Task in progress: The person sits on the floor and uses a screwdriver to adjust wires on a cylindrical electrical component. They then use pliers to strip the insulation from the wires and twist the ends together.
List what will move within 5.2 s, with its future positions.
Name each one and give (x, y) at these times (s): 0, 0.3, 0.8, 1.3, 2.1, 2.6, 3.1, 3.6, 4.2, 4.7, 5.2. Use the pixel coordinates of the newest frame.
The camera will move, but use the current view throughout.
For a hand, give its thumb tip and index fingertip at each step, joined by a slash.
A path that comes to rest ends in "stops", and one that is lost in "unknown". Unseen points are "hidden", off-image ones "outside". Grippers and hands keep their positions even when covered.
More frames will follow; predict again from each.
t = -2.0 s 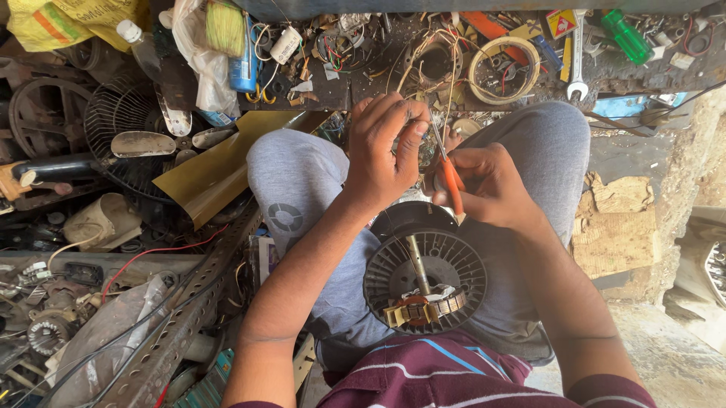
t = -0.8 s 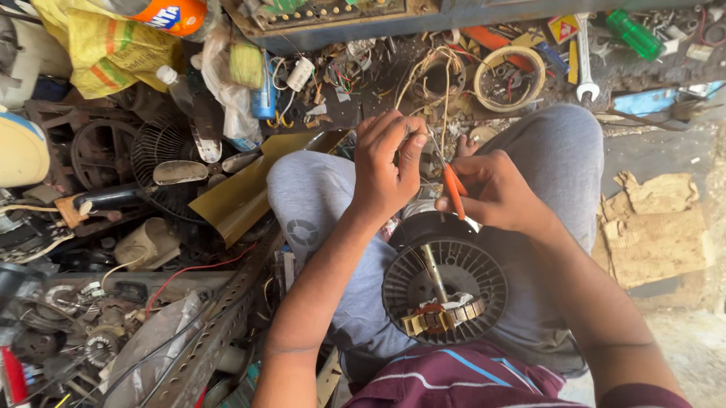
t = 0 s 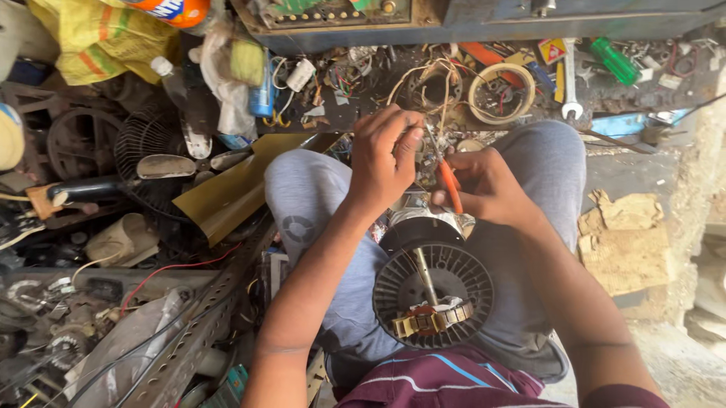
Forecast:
orange-handled scissors: (445, 170) (452, 172) (448, 171) (446, 171) (436, 121) (445, 98) (442, 114) (425, 122) (452, 112) (484, 99) (478, 102)
left hand: (418, 129)/(420, 125) (425, 127)/(424, 127) (422, 126)/(423, 129) (419, 125)/(420, 128) (403, 76)/(403, 72) (390, 71)/(392, 68) (393, 75)/(397, 74) (405, 84)/(410, 84) (416, 80)/(422, 78) (411, 87)/(413, 84) (436, 110)/(433, 104)
right hand: (436, 201)/(446, 195) (445, 201)/(449, 191) (440, 202)/(441, 194) (437, 199)/(446, 192) (427, 149)/(430, 144) (438, 121)/(436, 119) (433, 145)/(438, 120) (417, 153)/(423, 121) (443, 133)/(442, 111) (467, 118)/(485, 87) (452, 116)/(483, 91)

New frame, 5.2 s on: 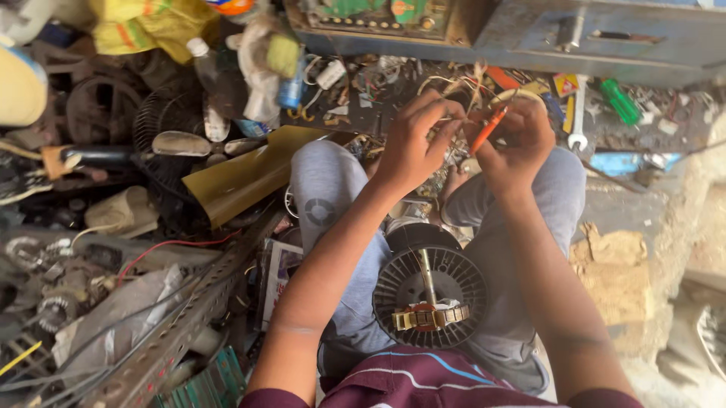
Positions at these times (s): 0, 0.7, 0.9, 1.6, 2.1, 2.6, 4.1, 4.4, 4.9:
orange-handled scissors: (495, 120) (520, 108) (517, 109) (460, 153) (466, 145) (464, 145) (466, 157) (467, 157) (495, 152)
thin cream wire: (437, 79) (450, 84) (450, 83) (448, 84) (447, 83) (449, 85) (451, 87) (453, 86) (457, 86)
left hand: (457, 122)/(456, 116) (469, 134)/(470, 128) (466, 135)/(465, 133) (447, 123)/(449, 122) (448, 122)/(452, 117) (446, 125)/(450, 119) (440, 122)/(443, 124) (440, 116)/(447, 122) (453, 123)/(458, 133)
right hand: (469, 130)/(501, 111) (483, 129)/(508, 110) (482, 132)/(502, 116) (454, 169)/(465, 145) (465, 153)/(476, 128) (464, 153)/(476, 142) (466, 170)/(476, 156) (465, 176)/(475, 165) (474, 148)/(493, 138)

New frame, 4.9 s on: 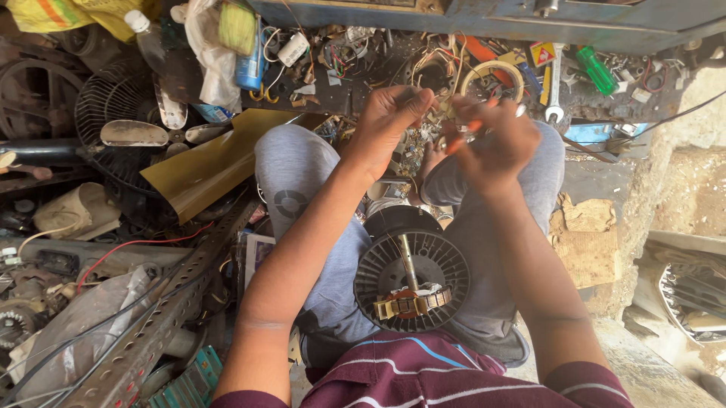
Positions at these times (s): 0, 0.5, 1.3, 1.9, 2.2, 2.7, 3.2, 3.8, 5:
orange-handled scissors: (471, 127) (465, 129) (487, 115) (482, 112) (480, 100) (496, 91) (490, 87) (500, 99) (434, 133)
left hand: (426, 98)/(432, 108) (441, 109)/(442, 105) (441, 109)/(439, 110) (442, 106)/(439, 106) (443, 102)/(441, 95) (435, 103)/(432, 100) (439, 105)/(433, 104) (435, 122)/(435, 124) (410, 95)/(412, 97)
right hand: (449, 124)/(468, 113) (446, 112)/(465, 108) (452, 121)/(480, 106) (454, 117)/(475, 99) (447, 108)/(468, 93) (458, 104)/(473, 89) (457, 108)/(465, 92) (462, 124)/(475, 103) (436, 152)/(443, 127)

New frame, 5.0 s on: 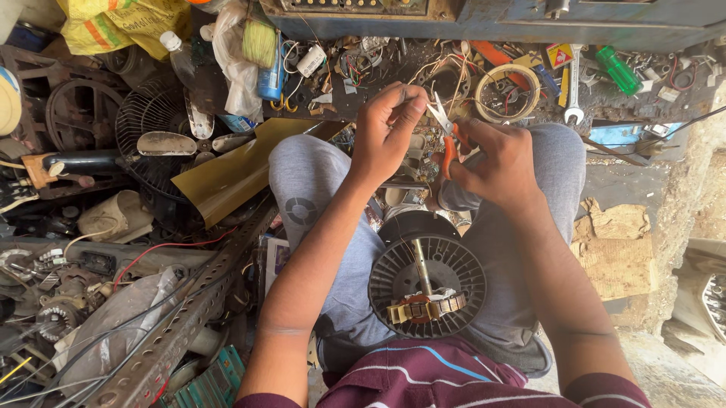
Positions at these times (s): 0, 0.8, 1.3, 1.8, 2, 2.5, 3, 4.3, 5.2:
orange-handled scissors: (449, 138) (466, 173) (548, 144) (592, 94) (584, 106) (575, 104) (579, 76) (579, 96) (579, 96)
thin cream wire: (431, 63) (439, 68) (427, 65) (408, 47) (403, 53) (420, 45) (413, 67) (410, 120) (409, 124)
left hand: (423, 101)/(426, 103) (420, 109)/(418, 122) (416, 101)/(414, 99) (411, 110)/(406, 104) (410, 107)/(408, 99) (410, 82)/(404, 58) (398, 129)/(383, 111) (417, 173)/(418, 171) (419, 175)/(420, 173)
right hand: (451, 157)/(458, 132) (491, 202)/(462, 190) (538, 183)/(532, 151) (593, 116)/(602, 109) (591, 112)/(597, 111) (576, 90)/(576, 86) (597, 93)/(602, 82) (489, 218)/(496, 209) (490, 216)/(495, 208)

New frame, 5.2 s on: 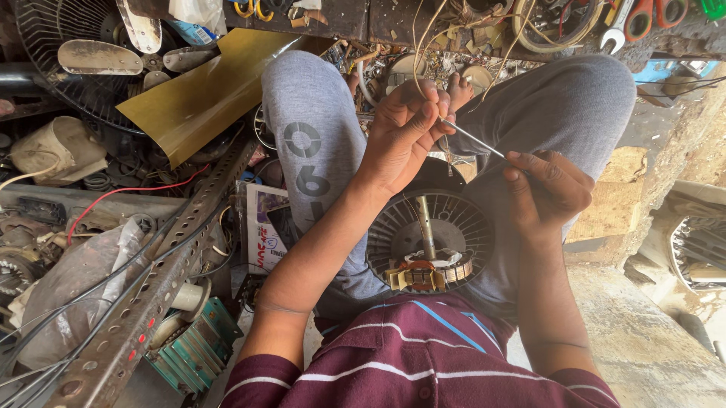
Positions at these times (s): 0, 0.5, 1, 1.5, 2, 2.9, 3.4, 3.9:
orange-handled scissors: (653, 10) (653, 10) (653, 10) (653, 10) (653, 10) outside (709, 32) (486, 167)
thin cream wire: (424, 39) (424, 40) (433, 46) (427, 25) (427, 10) outside (443, 17) (431, 15)
blue-handled screwdriver: (499, 155) (499, 156) (499, 151) hidden hidden hidden (705, 3) (705, 3)
left hand: (430, 110)/(431, 108) (431, 115)/(434, 107) (441, 122)/(443, 112) (423, 100)/(427, 99) (411, 93)/(413, 86) (417, 82)/(420, 83) (421, 112)/(422, 95) (430, 116)/(424, 101)
right hand: (507, 162)/(515, 154) (505, 162)/(515, 154) (502, 159)/(514, 150) (621, 114)/(621, 106) (701, 1)/outside outside (661, 45)/(693, 19) (471, 183)/(481, 150)

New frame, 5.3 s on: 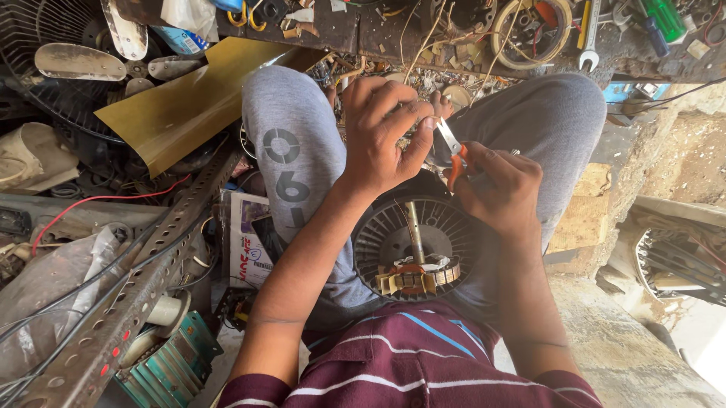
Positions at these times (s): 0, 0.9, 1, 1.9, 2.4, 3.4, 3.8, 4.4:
left hand: (429, 121)/(427, 115) (427, 123)/(426, 116) (427, 121)/(428, 116) (417, 118)/(419, 119) (415, 122)/(417, 132) (415, 115)/(419, 121) (420, 113)/(423, 119) (421, 114)/(428, 119)
right hand: (458, 158)/(465, 145) (457, 162)/(466, 143) (457, 162)/(465, 143) (454, 154)/(462, 143) (451, 160)/(458, 148) (454, 186)/(442, 166) (475, 176)/(450, 170) (458, 182)/(455, 155)

